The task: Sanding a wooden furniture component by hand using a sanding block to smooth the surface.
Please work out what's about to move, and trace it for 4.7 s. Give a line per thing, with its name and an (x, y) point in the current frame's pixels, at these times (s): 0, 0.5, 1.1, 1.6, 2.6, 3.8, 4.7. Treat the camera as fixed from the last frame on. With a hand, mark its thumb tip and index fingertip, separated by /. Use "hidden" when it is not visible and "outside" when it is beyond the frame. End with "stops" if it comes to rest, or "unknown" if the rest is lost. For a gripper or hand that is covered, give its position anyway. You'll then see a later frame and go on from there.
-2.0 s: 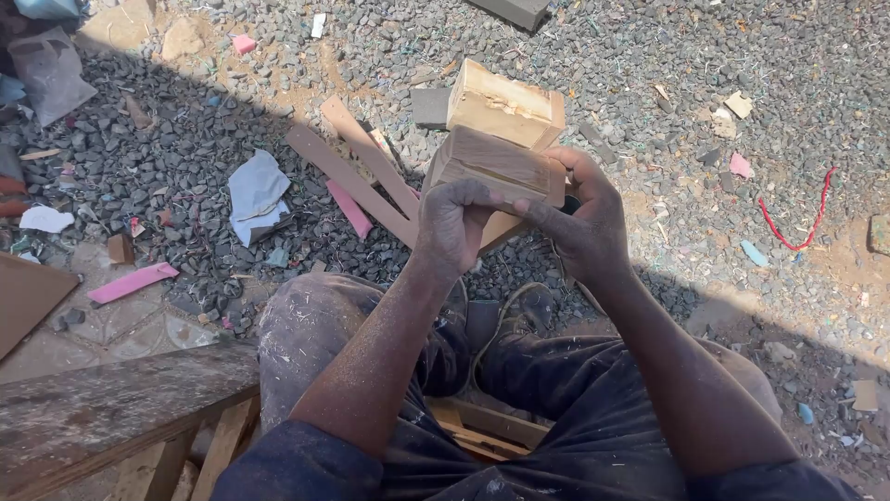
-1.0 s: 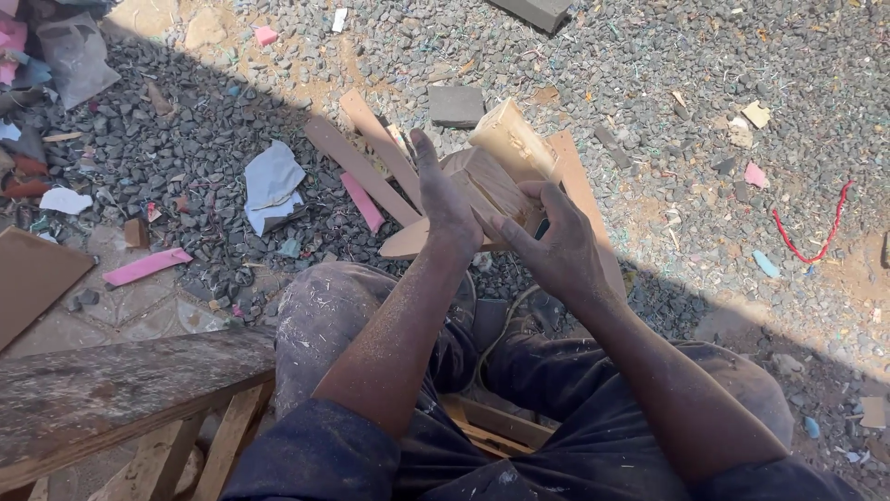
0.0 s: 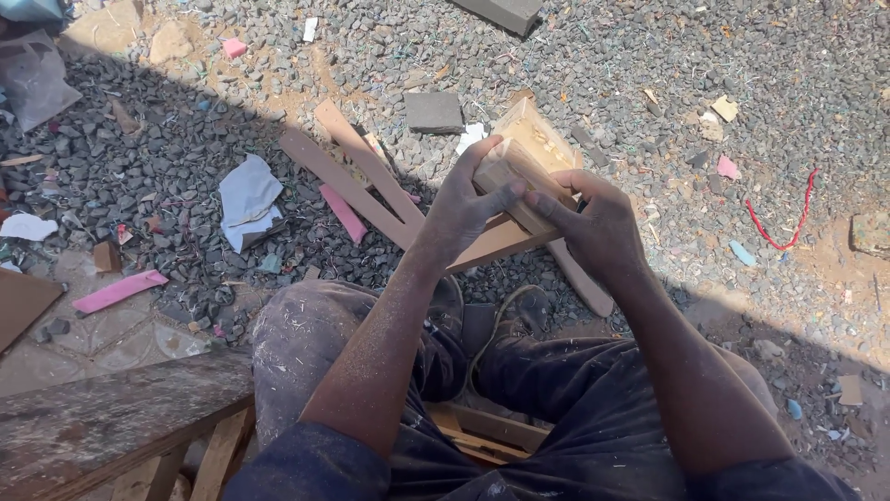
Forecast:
wooden component with two blocks: (526, 177) (525, 167) (517, 156) (519, 150) (496, 158) (511, 180) (503, 181)
dark folded sandpaper block: (577, 203) hidden hidden hidden hidden (520, 271) (535, 291)
left hand: (527, 185)/(502, 141) (530, 189)/(497, 128) (513, 162)/(483, 123) (528, 174)/(490, 117) (378, 124)/(455, 134) (425, 116)/(392, 62) (407, 128)/(376, 71)
right hand: (528, 197)/(544, 189) (529, 199)/(544, 177) (517, 206)/(538, 159) (520, 197)/(549, 155) (486, 226)/(523, 177) (518, 188)/(498, 164) (515, 187)/(487, 187)

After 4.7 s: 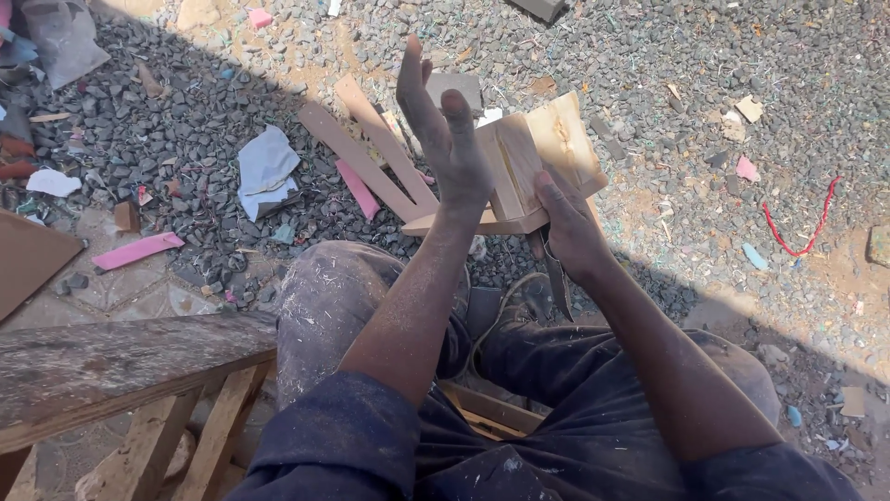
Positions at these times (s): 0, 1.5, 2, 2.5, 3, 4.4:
wooden component with two blocks: (531, 170) (555, 163) (610, 143) (604, 146) (608, 142) (572, 139)
dark folded sandpaper block: (556, 281) (589, 258) (643, 256) (644, 261) (642, 255) (620, 234)
left hand: (447, 106)/(417, 47) (443, 65)/(433, 47) (545, 152)/(550, 145) (586, 161)/(570, 152) (578, 157)/(567, 153) (485, 132)/(483, 131)
right hand: (545, 176)/(514, 175) (591, 159)/(563, 184) (668, 142)/(614, 142) (637, 166)/(601, 160) (628, 161)/(600, 162) (680, 131)/(641, 145)

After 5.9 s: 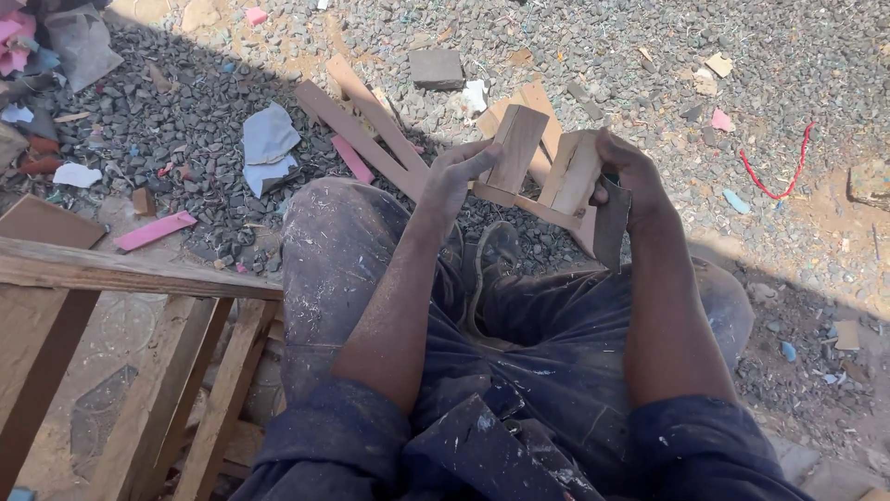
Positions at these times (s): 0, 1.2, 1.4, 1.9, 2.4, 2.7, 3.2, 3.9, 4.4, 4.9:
wooden component with two blocks: (540, 174) (495, 170) (496, 171) (498, 181) (475, 165) (465, 154) (462, 147) (457, 144) (459, 151) (459, 159)
dark folded sandpaper block: (612, 225) hidden hidden hidden (548, 175) (505, 191) (499, 193) (491, 190) (493, 188) hidden
left hand: (496, 143)/(501, 146) (408, 117)/(486, 167) (422, 123)/(487, 174) (403, 129)/(493, 161) (432, 127)/(478, 158) (428, 127)/(463, 156) (429, 126)/(463, 145) (423, 129)/(455, 148) (420, 132)/(457, 152) (396, 127)/(440, 147)
right hand: (613, 132)/(589, 141) (510, 194)/(527, 136) (510, 198)/(530, 138) (512, 200)/(534, 143) (495, 181)/(514, 156) (461, 186)/(480, 153) (459, 191)/(488, 163) (453, 188)/(476, 159) (448, 197)/(469, 162) (462, 209)/(482, 188)

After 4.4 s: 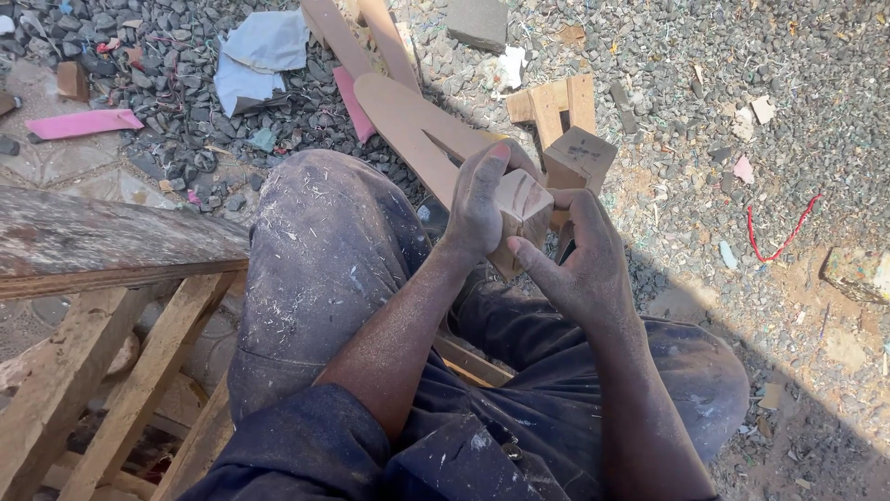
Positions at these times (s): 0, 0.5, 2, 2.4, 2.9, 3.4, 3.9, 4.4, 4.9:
wooden component with two blocks: (540, 188) (528, 189) (530, 190) (529, 199) (560, 215) (586, 211) (593, 222) (553, 260) (564, 220)
dark folded sandpaper block: (565, 245) hidden hidden (567, 315) (592, 297) (603, 302) (595, 328) (685, 319) (611, 319)
left hand: (502, 151)/(535, 186) (469, 129)/(512, 168) (454, 123)/(515, 177) (464, 121)/(532, 161) (533, 136)/(522, 120) (503, 118)/(519, 136) (532, 163)/(533, 160) (519, 171)/(540, 207) (623, 50)/(604, 73)
right hand: (509, 240)/(541, 199) (512, 247)/(536, 223) (490, 248)/(533, 245) (501, 230)/(534, 231) (563, 212)/(569, 216) (600, 200)/(604, 215) (558, 232)/(582, 245) (713, 219)/(703, 200) (634, 217)/(613, 204)

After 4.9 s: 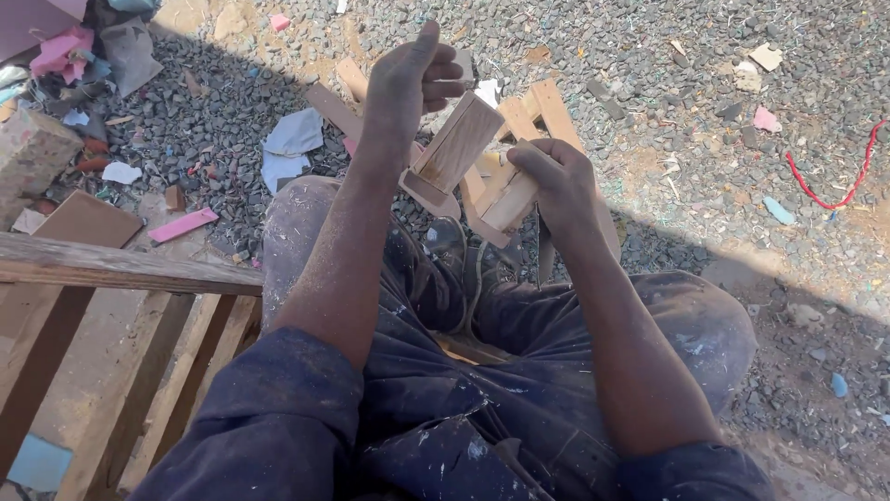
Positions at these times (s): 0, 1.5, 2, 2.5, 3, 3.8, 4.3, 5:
wooden component with two blocks: (473, 178) (530, 172) (528, 168) (509, 149) (529, 178) (522, 175) (524, 178) (534, 188)
dark folded sandpaper block: (545, 253) (579, 236) (580, 214) (573, 193) (616, 190) (556, 204) (553, 209) (554, 223)
left hand: (426, 32)/(454, 57) (492, 171)/(502, 186) (487, 176)/(525, 191) (465, 162)/(511, 172) (503, 188)/(513, 198) (512, 190)/(520, 197) (520, 197)/(524, 207) (522, 203)/(522, 218)
right hand: (521, 156)/(517, 156) (622, 171)/(626, 172) (592, 202)/(608, 160) (601, 162)/(589, 169) (607, 180)/(604, 184) (534, 188)/(584, 180) (530, 190)/(574, 197) (535, 208)/(572, 214)

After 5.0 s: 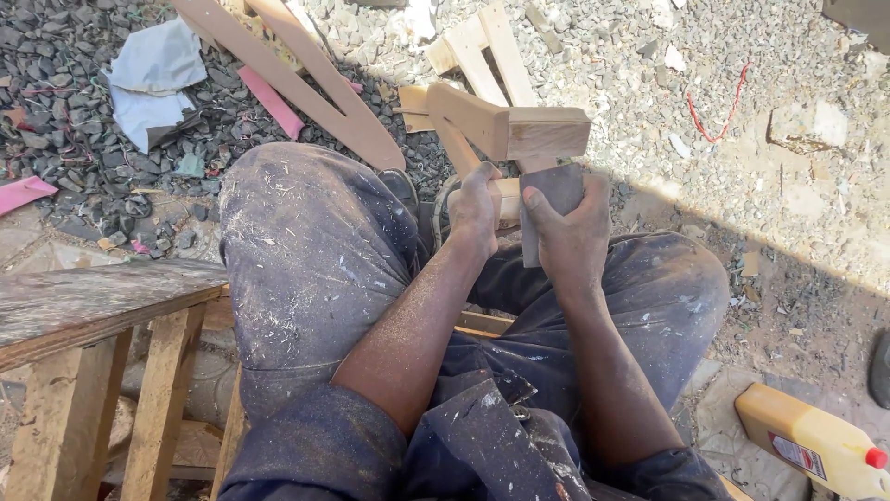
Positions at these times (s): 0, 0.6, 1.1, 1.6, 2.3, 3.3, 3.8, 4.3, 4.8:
wooden component with two blocks: (501, 150) (500, 150) (499, 147) (497, 124) (492, 118) (500, 122) (493, 128) (485, 123) (480, 114)
dark folded sandpaper block: (549, 203) (550, 209) (548, 195) (580, 198) (554, 198) (529, 204) (511, 203) (522, 208) (516, 190)
left hand: (493, 169)/(483, 183) (489, 168)/(479, 179) (489, 172)/(484, 179) (501, 145)/(497, 156) (497, 136)/(457, 150) (502, 157)/(505, 165) (491, 158)/(499, 175) (489, 143)/(513, 161) (479, 147)/(478, 156)
right hand: (532, 187)/(565, 191) (528, 196)/(565, 198) (529, 180)/(567, 179) (560, 178)/(600, 181) (546, 184)/(573, 166) (525, 210)/(561, 176) (519, 211)/(526, 192) (494, 234)/(518, 179) (518, 201)/(524, 170)

